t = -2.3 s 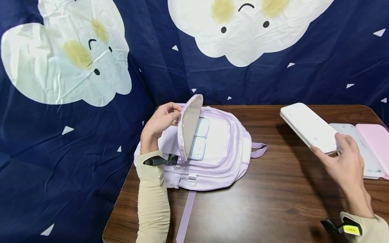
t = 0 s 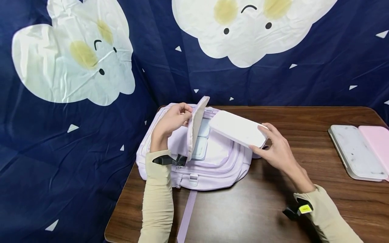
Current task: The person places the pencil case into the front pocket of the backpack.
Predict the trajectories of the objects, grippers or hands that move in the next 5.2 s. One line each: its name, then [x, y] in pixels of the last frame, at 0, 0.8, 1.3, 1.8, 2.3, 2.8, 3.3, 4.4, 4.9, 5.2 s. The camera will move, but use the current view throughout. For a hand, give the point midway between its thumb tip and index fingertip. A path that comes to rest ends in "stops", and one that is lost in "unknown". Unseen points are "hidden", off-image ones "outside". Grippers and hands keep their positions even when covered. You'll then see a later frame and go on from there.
white pencil case: [238, 130] [223, 130] [217, 127] [210, 124] [212, 124] [209, 124] stops
left hand: [186, 114] [190, 113] [195, 114] [196, 113] [193, 112] [195, 111] [190, 110] [179, 108] [176, 109] [176, 110]
right hand: [250, 137] [236, 137] [227, 132] [210, 125] [219, 128] [219, 129] [219, 126] [271, 120] [295, 121] [310, 124]

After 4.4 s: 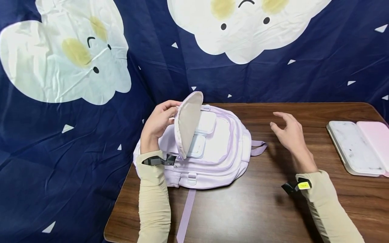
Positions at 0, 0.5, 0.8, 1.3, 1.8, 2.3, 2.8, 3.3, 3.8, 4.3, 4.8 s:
gray marbled pencil case: [354, 148] [354, 148] [354, 148] [354, 148] [354, 148] [350, 144] [351, 145] [351, 145] [352, 146] [350, 141] [344, 132]
right hand: [269, 118] [293, 118] [308, 121] [326, 128] [341, 138] [353, 149] [356, 159] [356, 162] [357, 165] [360, 157] [355, 148]

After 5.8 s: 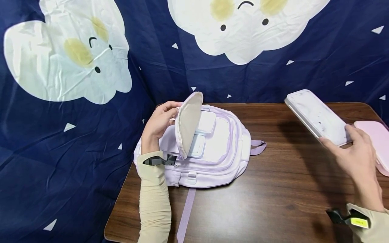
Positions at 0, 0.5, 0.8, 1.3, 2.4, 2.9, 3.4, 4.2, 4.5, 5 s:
gray marbled pencil case: [317, 119] [307, 120] [299, 120] [286, 122] [231, 145] [220, 146] [211, 144] [204, 143] stops
left hand: [175, 107] [176, 107] [177, 107] [177, 107] [185, 108] [188, 109] [190, 108] [192, 108] [190, 108] [189, 107]
right hand: [333, 132] [323, 132] [317, 132] [302, 132] [246, 150] [234, 151] [220, 147] [200, 145] [199, 142] [213, 150]

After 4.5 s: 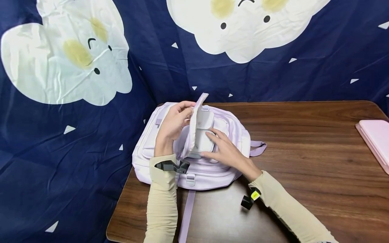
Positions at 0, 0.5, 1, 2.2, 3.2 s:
left hand: [190, 108] [189, 108] [184, 107] [169, 111] [169, 111]
right hand: [200, 142] [214, 150] [219, 144] [293, 125] [359, 129]

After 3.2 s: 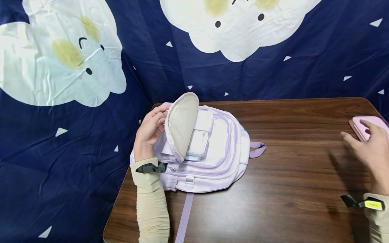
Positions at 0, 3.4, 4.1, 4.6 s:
pink pencil case: [371, 133] [358, 117] [332, 112] [317, 110]
right hand: [352, 126] [373, 127] [346, 120] [328, 118]

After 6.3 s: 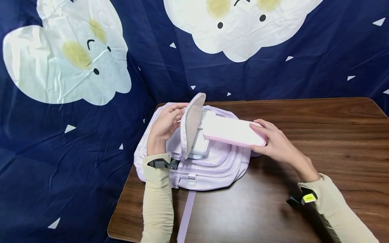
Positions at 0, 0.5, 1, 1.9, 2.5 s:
pink pencil case: [235, 132] [219, 128] [212, 127] [212, 127] hidden
left hand: [182, 108] [195, 108] [195, 107] [207, 109] [221, 129]
right hand: [246, 136] [227, 131] [217, 127] [215, 133] [248, 121]

